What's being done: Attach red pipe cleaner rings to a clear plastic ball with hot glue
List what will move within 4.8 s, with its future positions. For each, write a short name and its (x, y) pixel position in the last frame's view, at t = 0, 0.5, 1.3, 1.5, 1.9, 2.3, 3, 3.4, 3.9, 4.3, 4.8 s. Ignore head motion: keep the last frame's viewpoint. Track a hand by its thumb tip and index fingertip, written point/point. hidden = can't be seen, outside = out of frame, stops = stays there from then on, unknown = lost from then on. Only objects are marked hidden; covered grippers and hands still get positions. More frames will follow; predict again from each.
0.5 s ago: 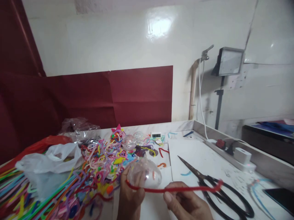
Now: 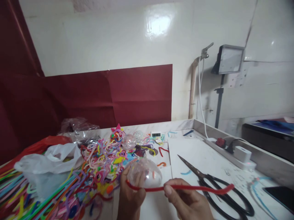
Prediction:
clear plastic ball: (145, 175) (145, 176) (144, 176) (143, 177) (141, 174) (140, 174) (139, 175) (140, 174) stops
long red pipe cleaner: (168, 188) (170, 183) (168, 183) (167, 183) (164, 183) (159, 185) (159, 185) (160, 183) (158, 184) stops
left hand: (140, 184)/(131, 166) (142, 184)/(132, 165) (147, 190)/(131, 166) (149, 195)/(131, 167) (146, 188)/(128, 165) unknown

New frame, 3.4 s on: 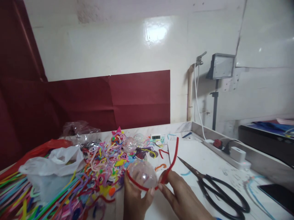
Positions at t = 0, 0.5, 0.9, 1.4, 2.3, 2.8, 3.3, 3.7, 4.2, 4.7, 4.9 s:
clear plastic ball: (142, 175) (143, 175) (143, 175) (143, 176) (143, 175) (141, 175) (140, 174) (143, 174) (153, 178) (157, 184) (156, 187)
long red pipe cleaner: (162, 183) (160, 184) (161, 183) (159, 184) (159, 181) (157, 181) (153, 177) (157, 175) (166, 173) (169, 174) (168, 176)
left hand: (152, 186)/(132, 168) (153, 186)/(133, 169) (152, 185)/(135, 169) (152, 189)/(131, 171) (150, 183)/(131, 170) (150, 180)/(133, 172) (150, 180)/(131, 173) (143, 178)/(132, 169) (143, 181)/(139, 176) (143, 171)/(147, 156) (152, 170)/(162, 169)
right hand: (160, 183)/(159, 185) (165, 189)/(159, 189) (163, 184)/(160, 189) (170, 188)/(160, 188) (161, 180)/(157, 182) (162, 182)/(152, 178) (156, 186)/(148, 176) (159, 187)/(155, 172) (171, 189)/(171, 174) (174, 188)/(175, 175) (175, 191)/(174, 177)

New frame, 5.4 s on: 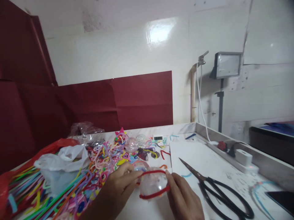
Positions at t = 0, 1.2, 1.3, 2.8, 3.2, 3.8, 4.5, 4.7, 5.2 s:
clear plastic ball: (153, 184) (154, 183) (153, 183) (154, 184) (155, 181) (154, 176) (149, 170) stops
left hand: (136, 178)/(144, 179) (142, 181)/(141, 181) (142, 182)/(141, 180) (142, 178)/(155, 176) (132, 173)/(134, 163) (167, 185)/(167, 181) (155, 173)/(155, 173) (155, 174)/(154, 172) (159, 176)/(154, 171)
right hand: (170, 190)/(169, 175) (170, 189)/(166, 174) (171, 189)/(166, 174) (170, 189)/(166, 174) (171, 187)/(167, 173) (170, 189)/(171, 173) (165, 182)/(160, 168) (164, 179)/(159, 169) (161, 180)/(159, 172)

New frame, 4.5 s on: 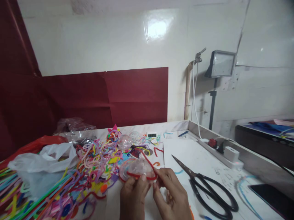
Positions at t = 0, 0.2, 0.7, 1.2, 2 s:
left hand: (148, 173)/(148, 172) (147, 174)/(147, 172) (151, 176)/(146, 170) (153, 175)/(146, 175) (148, 174)/(142, 169)
right hand: (157, 182)/(153, 168) (156, 179)/(152, 168) (153, 180)/(151, 171) (155, 175)/(154, 178) (183, 196)/(174, 190)

